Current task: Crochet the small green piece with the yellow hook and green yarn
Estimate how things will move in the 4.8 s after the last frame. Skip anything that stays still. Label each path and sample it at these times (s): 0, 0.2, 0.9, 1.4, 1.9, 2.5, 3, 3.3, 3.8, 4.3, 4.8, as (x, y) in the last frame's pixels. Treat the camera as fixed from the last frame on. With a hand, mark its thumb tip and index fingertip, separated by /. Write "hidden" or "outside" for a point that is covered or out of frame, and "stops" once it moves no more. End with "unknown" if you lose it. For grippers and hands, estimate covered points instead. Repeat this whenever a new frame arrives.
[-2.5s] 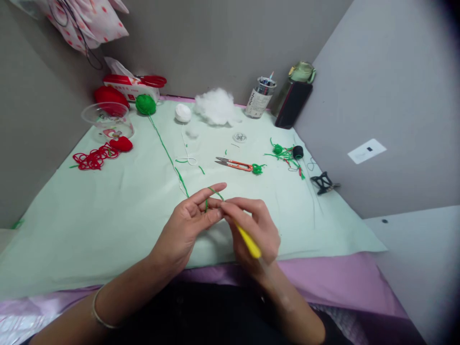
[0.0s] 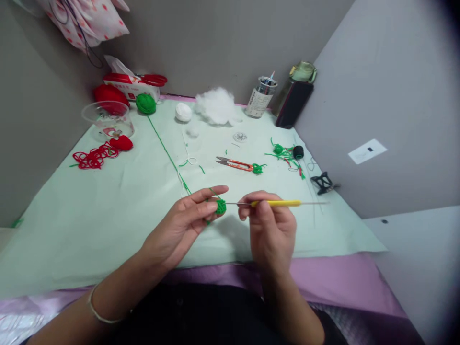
yellow-handled crochet hook: (277, 203) (271, 206) (269, 242) (271, 217) (269, 206) (274, 230) (269, 214) (265, 234) (267, 198) (273, 236) (270, 210)
small green crochet piece: (220, 206) (227, 212) (220, 210) (226, 211) (226, 214) (217, 211) (225, 213) (224, 213) (224, 213) (216, 211) (224, 212)
left hand: (223, 202)/(228, 190) (232, 210)/(233, 192) (228, 210)/(227, 187) (233, 210)/(232, 188) (227, 208)/(229, 189) (225, 210)/(223, 188) (230, 208)/(228, 185) (225, 204)/(232, 191) (228, 210)/(227, 191) (223, 210)/(221, 190) (227, 207)/(227, 186)
right hand: (258, 200)/(243, 201) (245, 201)/(233, 200) (238, 221)/(225, 213) (243, 207)/(232, 203) (247, 202)/(236, 202) (239, 219)/(226, 211) (243, 205)/(231, 204) (239, 215)/(229, 207) (252, 198)/(240, 202) (240, 225)/(225, 215) (248, 204)/(235, 204)

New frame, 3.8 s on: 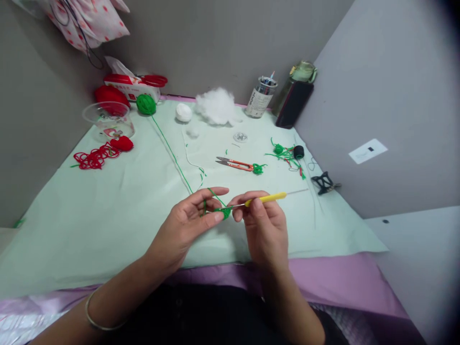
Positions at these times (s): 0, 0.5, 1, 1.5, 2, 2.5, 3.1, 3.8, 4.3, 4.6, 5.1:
yellow-handled crochet hook: (267, 198) (274, 236) (270, 210) (279, 205) (272, 201) (280, 222) (283, 214) (255, 255) (251, 245) (278, 209) (272, 206)
left hand: (229, 210)/(228, 191) (224, 210)/(222, 190) (228, 207)/(228, 186) (222, 200)/(227, 187) (227, 210)/(228, 192) (223, 212)/(223, 190) (227, 214)/(227, 192) (229, 211)/(229, 191) (230, 208)/(229, 189) (227, 204)/(228, 188) (233, 211)/(233, 190)
right hand: (252, 198)/(240, 202) (241, 225)/(226, 215) (249, 204)/(235, 204) (257, 201)/(246, 200) (255, 201)/(242, 203) (251, 216)/(238, 210) (262, 210)/(249, 209) (232, 224)/(223, 213) (231, 220)/(223, 210) (253, 202)/(241, 202) (248, 204)/(238, 203)

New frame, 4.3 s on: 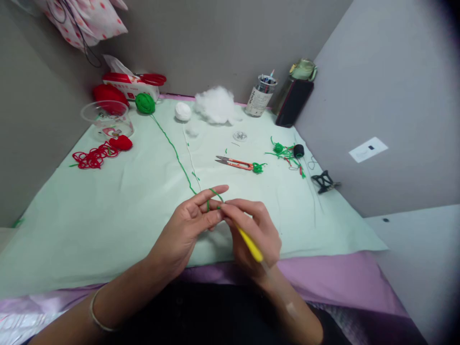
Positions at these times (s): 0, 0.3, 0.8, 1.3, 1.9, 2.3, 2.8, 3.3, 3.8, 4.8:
yellow-handled crochet hook: (250, 244) (277, 208) (271, 204) (278, 207) (285, 215) (257, 233) (269, 204) (272, 229) (268, 209) (245, 231)
small green crochet piece: (221, 211) (223, 209) (226, 213) (219, 212) (219, 207) (222, 208) (224, 211) (216, 211) (223, 212) (198, 239)
left hand: (229, 207)/(228, 188) (226, 203)/(227, 187) (232, 210)/(232, 189) (223, 210)/(226, 192) (223, 203)/(226, 185) (228, 207)/(226, 186) (227, 208)/(230, 192) (224, 209)/(223, 189) (225, 206)/(226, 187) (202, 220)/(201, 224)
right hand: (230, 219)/(222, 209) (252, 201)/(240, 201) (247, 203)/(237, 202) (252, 205)/(238, 207) (255, 208)/(243, 204) (231, 214)/(222, 207) (247, 201)/(234, 201) (241, 217)/(226, 210) (246, 203)/(233, 204) (234, 232)/(207, 192)

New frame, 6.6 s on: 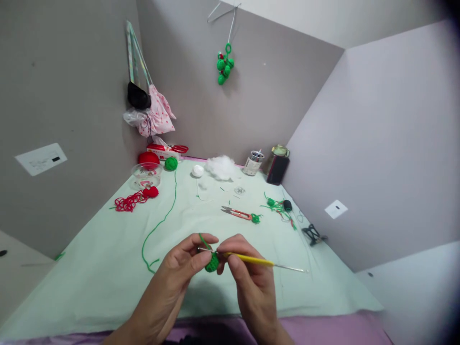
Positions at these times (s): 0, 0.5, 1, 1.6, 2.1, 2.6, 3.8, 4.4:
yellow-handled crochet hook: (252, 260) (244, 249) (245, 243) (252, 246) (240, 291) (233, 298) (245, 254) (250, 246)
small green crochet piece: (212, 262) (216, 251) (214, 251) (209, 252) (212, 249) (214, 252) (215, 253) (208, 247)
left hand: (214, 246)/(216, 242) (219, 242)/(220, 216) (216, 249)/(215, 228) (210, 248)/(211, 234) (214, 249)/(211, 234) (217, 247)/(217, 228) (216, 248)/(216, 230) (213, 241)/(214, 227)
right hand: (229, 256)/(216, 254) (224, 245)/(216, 238) (232, 239)/(223, 238) (237, 244)/(224, 247) (218, 259)/(208, 250) (221, 263)/(209, 254) (230, 251)/(220, 250) (234, 244)/(224, 243)

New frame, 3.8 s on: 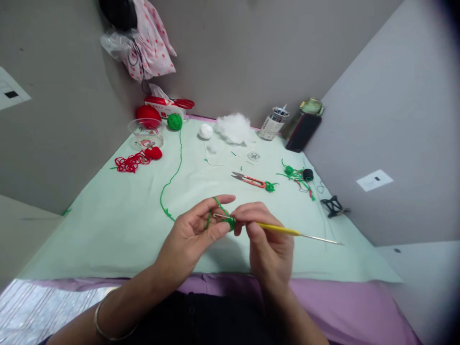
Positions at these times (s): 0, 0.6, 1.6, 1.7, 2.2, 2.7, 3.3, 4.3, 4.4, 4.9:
yellow-handled crochet hook: (275, 228) (282, 219) (252, 269) (245, 266) (272, 232) (268, 224) (252, 248) (272, 211) (273, 212) (278, 207)
small green crochet piece: (230, 222) (221, 215) (224, 220) (227, 218) (224, 217) (224, 220) (223, 215) (231, 218) (231, 219) (227, 221)
left hand: (231, 217)/(231, 196) (227, 208)/(228, 191) (231, 218)/(227, 193) (231, 214)/(229, 194) (232, 217)/(230, 190) (234, 219)/(232, 198) (231, 210)/(228, 187) (234, 214)/(233, 193) (235, 215)/(233, 193) (231, 217)/(232, 195)
right hand: (250, 222)/(239, 220) (257, 213)/(244, 212) (231, 231)/(220, 221) (232, 230)/(222, 221) (245, 219)/(232, 216) (245, 215)/(234, 213) (238, 218)/(229, 210) (255, 207)/(243, 209) (254, 209)/(243, 210) (263, 205)/(249, 212)

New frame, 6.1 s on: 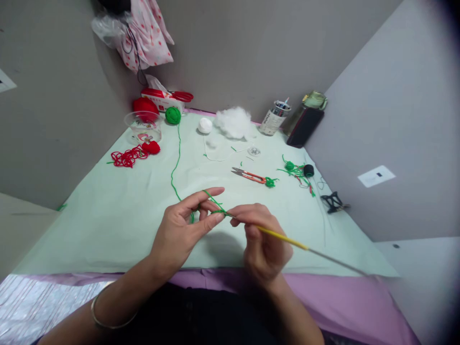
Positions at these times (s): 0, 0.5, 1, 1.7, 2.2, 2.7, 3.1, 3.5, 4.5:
yellow-handled crochet hook: (281, 237) (287, 222) (265, 236) (274, 204) (282, 233) (282, 213) (243, 250) (273, 213) (277, 214)
left hand: (227, 211)/(224, 190) (226, 209)/(227, 188) (229, 208)/(232, 192) (226, 212)/(231, 196) (227, 212)/(230, 198) (227, 204)/(229, 188) (229, 204)/(230, 189) (230, 208)/(234, 196) (226, 208)/(228, 190)
right hand: (249, 222)/(233, 220) (254, 214)/(240, 213) (238, 219)/(229, 212) (259, 201)/(246, 206) (251, 221)/(237, 214) (254, 208)/(241, 206) (228, 221)/(220, 208) (247, 206)/(236, 205) (254, 210)/(240, 208)

